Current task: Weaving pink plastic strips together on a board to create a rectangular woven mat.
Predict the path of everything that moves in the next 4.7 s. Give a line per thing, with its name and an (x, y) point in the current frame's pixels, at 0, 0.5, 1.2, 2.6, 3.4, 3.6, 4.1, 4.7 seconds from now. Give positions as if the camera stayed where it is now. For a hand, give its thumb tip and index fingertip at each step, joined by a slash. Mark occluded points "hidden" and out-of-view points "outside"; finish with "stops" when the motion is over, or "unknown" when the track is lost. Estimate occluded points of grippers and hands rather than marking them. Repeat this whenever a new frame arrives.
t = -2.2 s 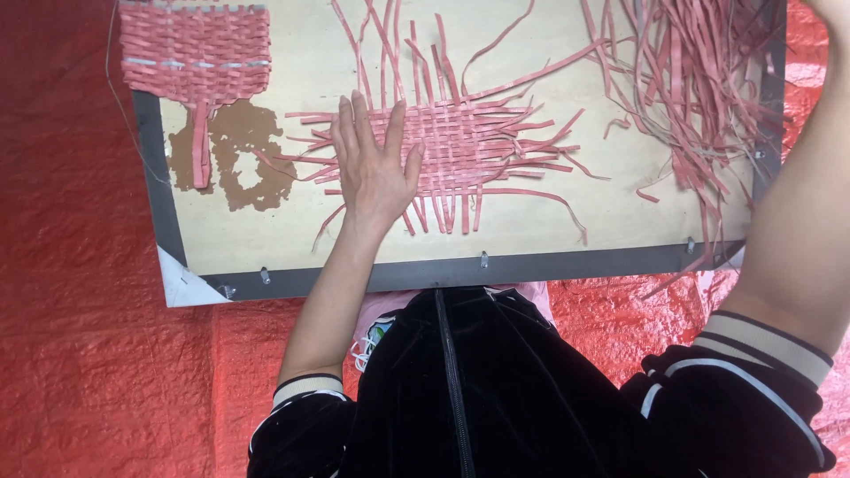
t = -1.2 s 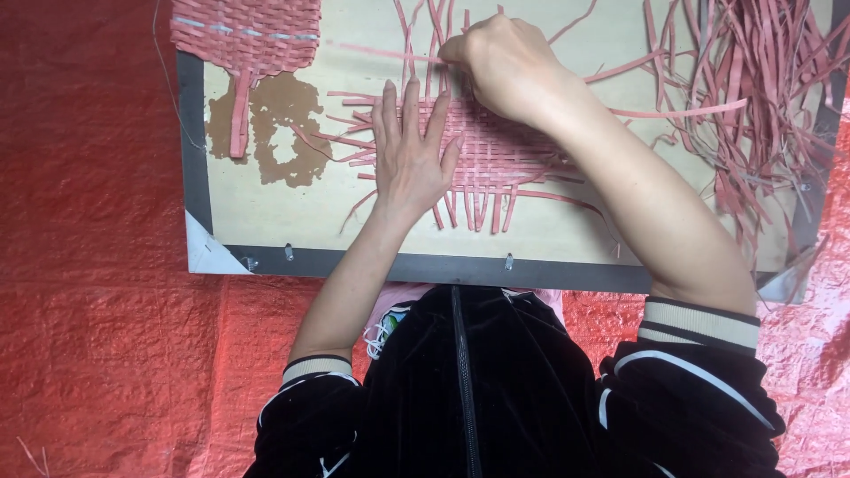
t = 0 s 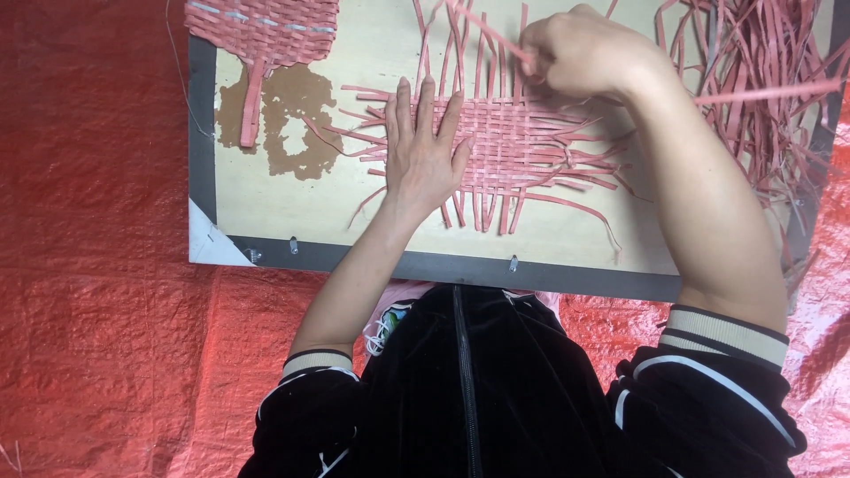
long pink plastic strip: (531, 62) (571, 80) (544, 67) (493, 72) (497, 70) (510, 59) (503, 48) (500, 100)
left hand: (470, 139)/(458, 92) (468, 137)/(455, 92) (468, 137)/(453, 93) (467, 138)/(466, 88) (489, 154)/(512, 136) (485, 153)/(498, 136) (485, 151)/(494, 132) (483, 154)/(495, 129)
right hand: (553, 66)/(538, 73) (562, 40)/(551, 40) (562, 16)/(558, 16) (507, 86)/(503, 96) (499, 93)/(494, 104) (518, 72)/(507, 77) (510, 55)/(511, 64) (505, 100)/(494, 100)

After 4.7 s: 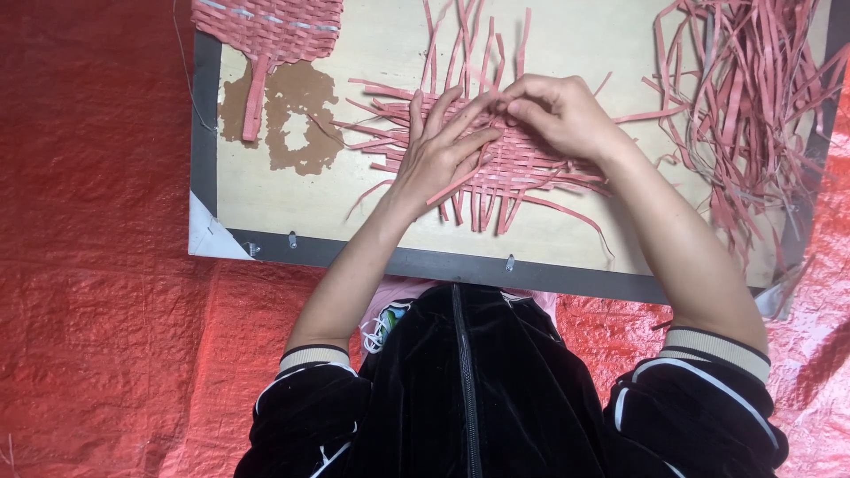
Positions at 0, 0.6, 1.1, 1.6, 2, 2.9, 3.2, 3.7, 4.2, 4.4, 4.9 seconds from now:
long pink plastic strip: (505, 105) (497, 52) (523, 87) (526, 95) (517, 105) (507, 60) (554, 64) (475, 72) (460, 74) (454, 76) (471, 39)
right hand: (509, 105)/(499, 105) (502, 58)/(496, 65) (513, 35)/(506, 32) (520, 62)/(512, 62) (513, 79)/(509, 86) (507, 71)/(499, 76) (558, 17)/(545, 21) (495, 81)/(487, 83) (481, 81)/(477, 80) (474, 79)/(469, 71) (479, 46)/(474, 54)

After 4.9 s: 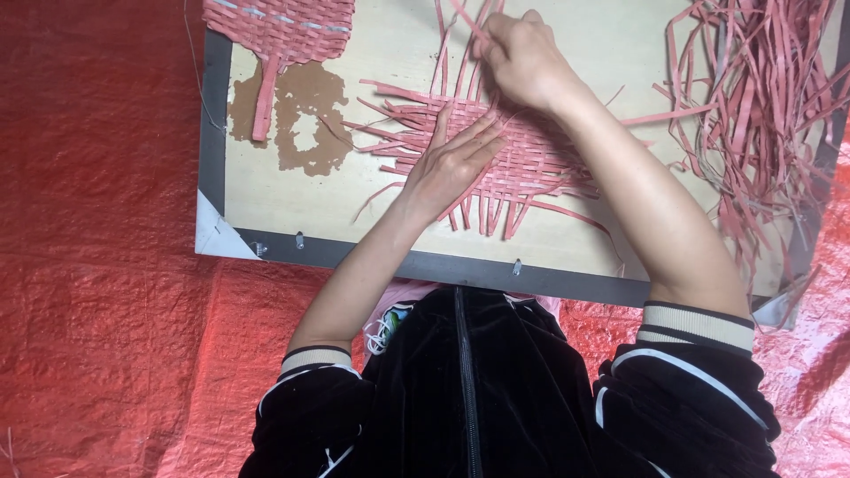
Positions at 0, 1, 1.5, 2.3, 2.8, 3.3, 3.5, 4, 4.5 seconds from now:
long pink plastic strip: (482, 37) (534, 87) (522, 117) (524, 138) (545, 70) (463, 60) (455, 52) (450, 42) (462, 57)
left hand: (486, 162)/(503, 140) (488, 156)/(502, 140) (486, 150)/(514, 124) (488, 150)/(516, 123) (484, 155)/(504, 121) stops
right hand: (490, 44)/(484, 52) (552, 98)/(541, 113) (538, 121)/(525, 135) (537, 146)/(538, 158) (563, 80)/(551, 72) (473, 68)/(469, 65) (463, 64)/(462, 50) (473, 58)/(463, 55) (468, 76)/(470, 69)

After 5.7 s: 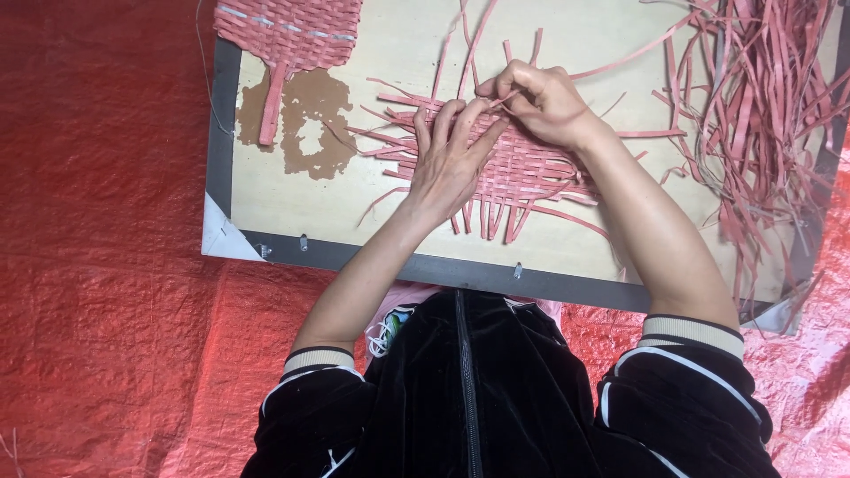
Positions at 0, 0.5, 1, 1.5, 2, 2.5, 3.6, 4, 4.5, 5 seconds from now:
long pink plastic strip: (511, 96) (566, 78) (513, 111) (514, 110) (508, 109) (507, 89) (539, 97) (545, 109) (536, 111) (523, 113)
left hand: (485, 150)/(501, 125) (473, 143)/(503, 111) (460, 137)/(443, 91) (470, 139)/(444, 98) (473, 143)/(447, 92) (478, 141)/(455, 91) (457, 127)/(456, 90) (457, 130)/(462, 90) (455, 128)/(460, 96) (461, 128)/(481, 91)
right hand: (508, 96)/(506, 92) (504, 102)/(492, 40) (507, 82)/(501, 69) (503, 78)/(497, 74) (496, 87)/(491, 85) (504, 82)/(495, 83) (549, 55)/(538, 45) (571, 106)/(560, 104) (549, 134)/(546, 112) (534, 159)/(524, 109)

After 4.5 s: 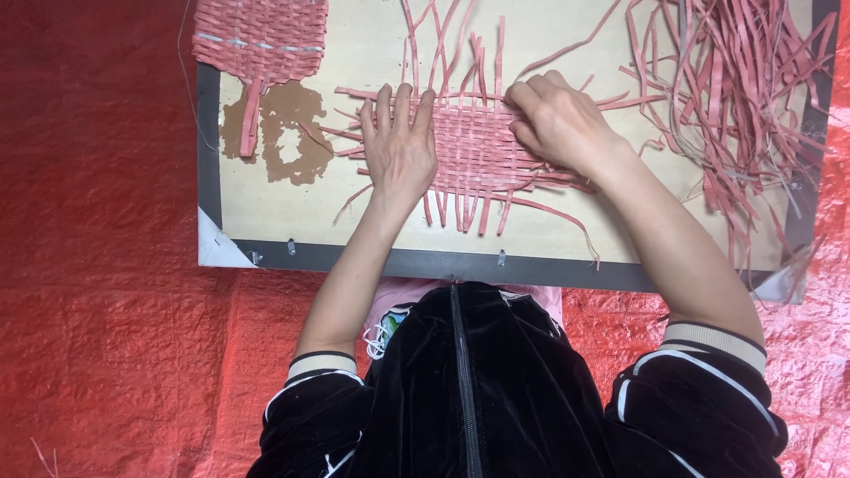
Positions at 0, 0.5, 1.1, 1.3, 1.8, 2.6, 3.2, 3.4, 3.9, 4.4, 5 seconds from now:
left hand: (426, 124)/(427, 92) (432, 124)/(446, 85) (447, 123)/(444, 94) (439, 118)/(438, 91) (439, 118)/(437, 88) (500, 162)/(482, 102) (495, 153)/(481, 105) (495, 151)/(493, 103) (500, 167)/(499, 128) stops
right hand: (521, 119)/(515, 97) (510, 145)/(495, 97) (518, 186)/(492, 95) (521, 176)/(497, 92) (514, 176)/(503, 106) (512, 167)/(504, 93) (511, 102)/(505, 96) (510, 103)/(508, 100) (513, 96)/(499, 92) (503, 74)/(505, 60) (509, 77)/(504, 51)

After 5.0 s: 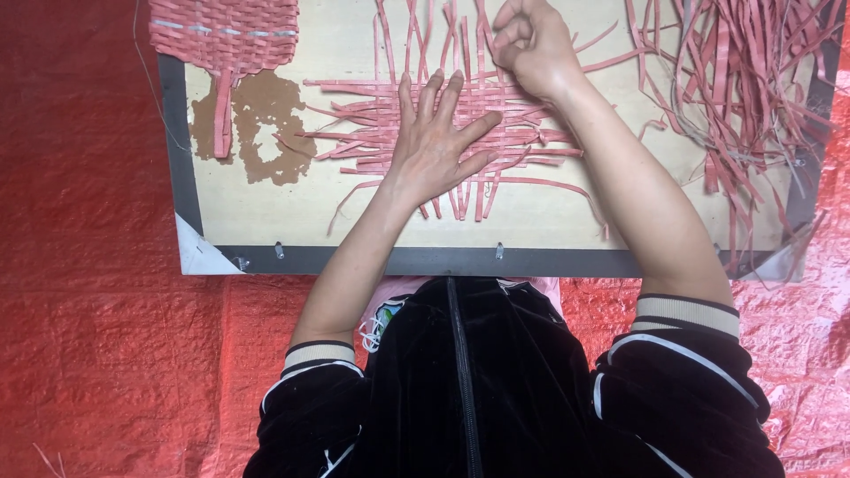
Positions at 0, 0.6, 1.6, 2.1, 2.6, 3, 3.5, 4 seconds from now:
left hand: (497, 149)/(497, 113) (496, 149)/(505, 117) (479, 126)/(500, 124) (472, 129)/(493, 130) (462, 124)/(494, 125) (470, 125)/(503, 121) (462, 120)/(504, 120) (455, 120)/(495, 129)
right hand: (506, 55)/(499, 27) (508, 70)/(499, 65) (520, 139)/(503, 84) (519, 143)/(502, 86) (510, 149)/(503, 78) (540, 94)/(502, 45) (511, 180)/(501, 166) (515, 175)/(502, 164)

